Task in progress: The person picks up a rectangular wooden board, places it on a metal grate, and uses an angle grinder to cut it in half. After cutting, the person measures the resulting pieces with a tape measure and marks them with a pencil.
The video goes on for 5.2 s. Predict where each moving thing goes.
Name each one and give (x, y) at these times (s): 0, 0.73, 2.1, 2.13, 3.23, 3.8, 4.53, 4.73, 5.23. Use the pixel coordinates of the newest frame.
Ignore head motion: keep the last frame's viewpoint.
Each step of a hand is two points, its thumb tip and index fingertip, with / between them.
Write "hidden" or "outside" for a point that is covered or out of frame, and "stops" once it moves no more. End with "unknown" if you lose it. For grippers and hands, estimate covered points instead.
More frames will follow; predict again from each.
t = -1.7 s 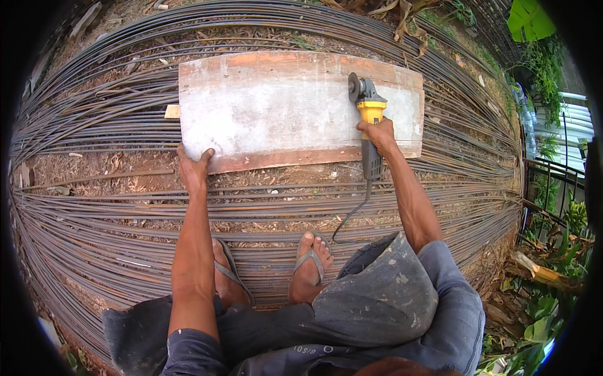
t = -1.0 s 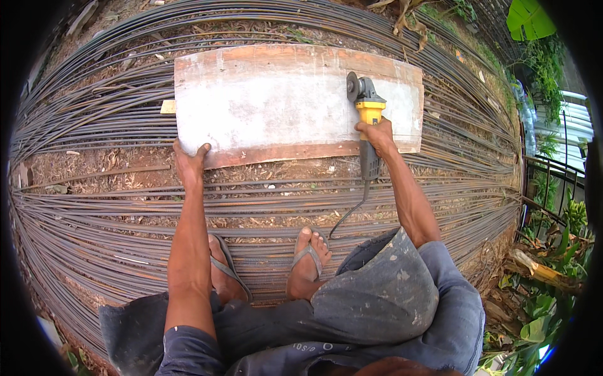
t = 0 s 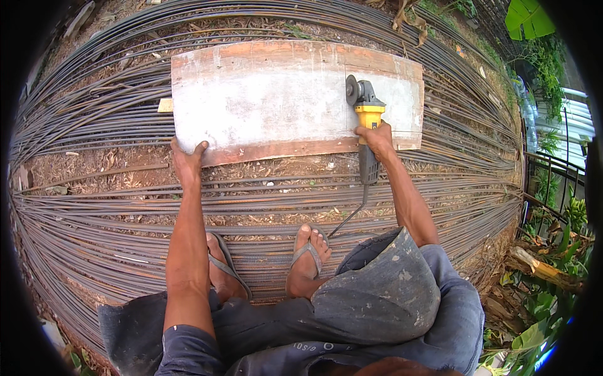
yellow angle grinder: (369, 119) (368, 125) (367, 135) (367, 135) (368, 140) (367, 143) (367, 145) stops
right hand: (356, 130)/(363, 128) (357, 135)/(364, 131) (354, 145)/(362, 146) (354, 146)/(362, 147) (354, 152)/(363, 149) (354, 152)/(363, 149) (354, 157)/(363, 153) (355, 158)/(364, 156) (356, 160)/(361, 163)

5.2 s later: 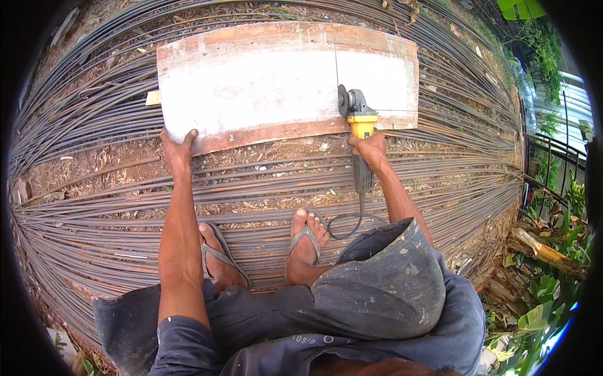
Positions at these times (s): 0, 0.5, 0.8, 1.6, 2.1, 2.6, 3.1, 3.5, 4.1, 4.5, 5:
yellow angle grinder: (362, 128) (366, 121) (386, 127) (407, 160) (404, 186) (410, 191) (410, 191) (410, 190) (414, 185) (418, 180) (418, 180)
large white wooden board with brown edges: (285, 83) (285, 82) (284, 86) (284, 86) (284, 86) (278, 85) (286, 86) (288, 89) (226, 107) (195, 137) (194, 137)
small rectangular white plywood piece: hidden hidden hidden hidden hidden hidden hidden hidden hidden (319, 76) (425, 54)
left hand: (196, 131)/(165, 129) (195, 131)/(163, 129) (243, 136)/(226, 125) (370, 208)/(359, 194) (370, 223)/(365, 205) (244, 39)/(234, 18) (247, 43)/(222, 27) (245, 41)/(213, 33) (124, 120)/(95, 139) (121, 131)/(104, 144) (126, 129)/(109, 135)
right hand: (351, 140)/(357, 143) (353, 131)/(359, 127) (372, 130)/(373, 128) (403, 162)/(393, 156) (390, 190)/(395, 186) (397, 194)/(405, 189) (392, 208)/(412, 208) (393, 205)/(413, 207) (385, 73)/(410, 57) (367, 45)/(378, 38) (463, 92)/(453, 84)

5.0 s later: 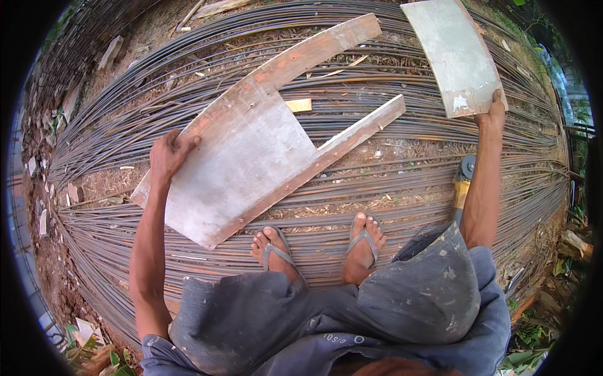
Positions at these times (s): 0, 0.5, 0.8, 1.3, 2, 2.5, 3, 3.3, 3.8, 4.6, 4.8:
large white wooden board with brown edges: (259, 150) (203, 150) (141, 145) (144, 184) (198, 231) (207, 260) (207, 261) (190, 298) (195, 264) (176, 335) (175, 340)
small rectangular white plywood piece: (456, 56) (426, 56) (421, 57) (421, 57) (421, 57) (421, 57) (421, 57) (421, 57) (421, 57) (421, 57) hidden
left hand: (198, 139)/(180, 144) (133, 193)/(130, 194) (107, 225)/(114, 228) (132, 249)/(142, 245) (200, 282)/(216, 279) (217, 304)/(234, 300) (214, 308)/(228, 304) (227, 253)/(240, 248) (258, 247)/(254, 250) outside outside
right hand: (496, 87)/(487, 81) (438, 76)/(436, 90) (399, 88)/(392, 90) (330, 120)/(328, 125) (233, 177)/(238, 185) (224, 203)/(227, 209) (231, 212)/(231, 205) (253, 200)/(254, 196) (379, 185)/(373, 186) outside/(341, 183) unknown

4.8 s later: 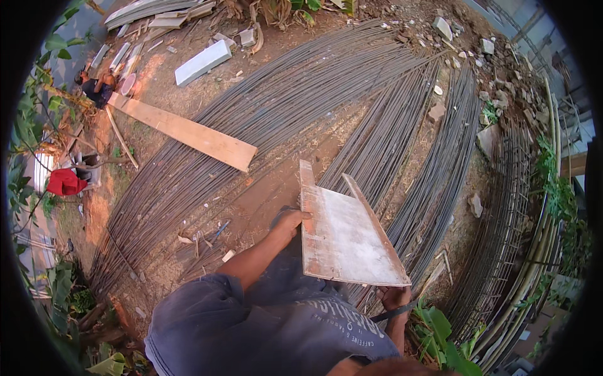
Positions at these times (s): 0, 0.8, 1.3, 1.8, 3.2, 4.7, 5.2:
large white wooden board with brown edges: (344, 233) (220, 95) (190, 74) (167, 63) (121, 63) (152, 61) (155, 66)
left hand: (310, 216)/(310, 213) (198, 110)/(200, 111) (170, 93)/(171, 95) (153, 82)/(156, 85) (112, 81)/(117, 84) (133, 86)/(132, 91) (130, 86)/(129, 91)
right hand: (410, 279)/(389, 275) (279, 96)/(283, 109) (243, 70)/(249, 79) (213, 55)/(221, 59) (135, 54)/(139, 58) (165, 67)/(171, 71) (170, 68)/(176, 72)

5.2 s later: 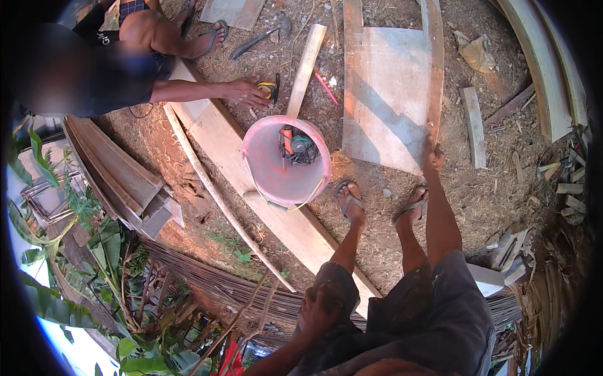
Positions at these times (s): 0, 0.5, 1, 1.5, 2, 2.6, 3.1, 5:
left hand: (340, 305)/(323, 283) (349, 304)/(331, 283) (351, 279)/(333, 252) unknown
right hand: (426, 136)/(427, 147) (394, 176)/(400, 171) (453, 266)/(452, 263) (468, 314)/(467, 308) (348, 334)/(342, 328) (345, 345)/(342, 338) (344, 345)/(341, 337) (490, 332)/(489, 327)

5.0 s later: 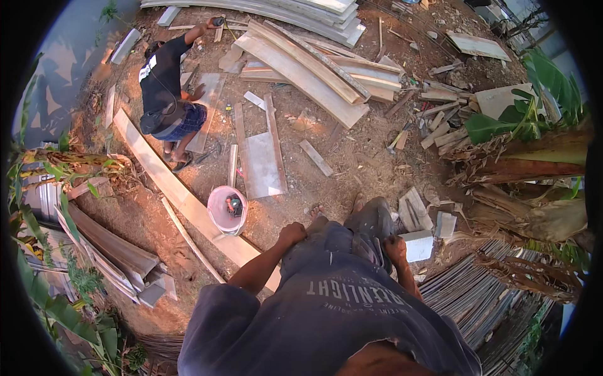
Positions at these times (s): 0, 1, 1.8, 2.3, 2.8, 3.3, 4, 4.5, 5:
hammer with yellow and black handle: (398, 137) (398, 137) (408, 139) (386, 152) (364, 151) (362, 153) (362, 153) (365, 152) (369, 152)
left hand: (306, 234)/(302, 233) (353, 209)/(348, 205) (344, 201)/(338, 201) (339, 183)/(334, 183) (332, 180)/(327, 181) (327, 180)/(323, 183) (326, 179)/(322, 180) (332, 183)/(328, 183) (339, 194)/(336, 195)
right hand: (383, 239)/(385, 241) (394, 157)/(398, 159) (400, 151)/(397, 145) (389, 157)/(388, 153) (372, 155)/(372, 152) stops

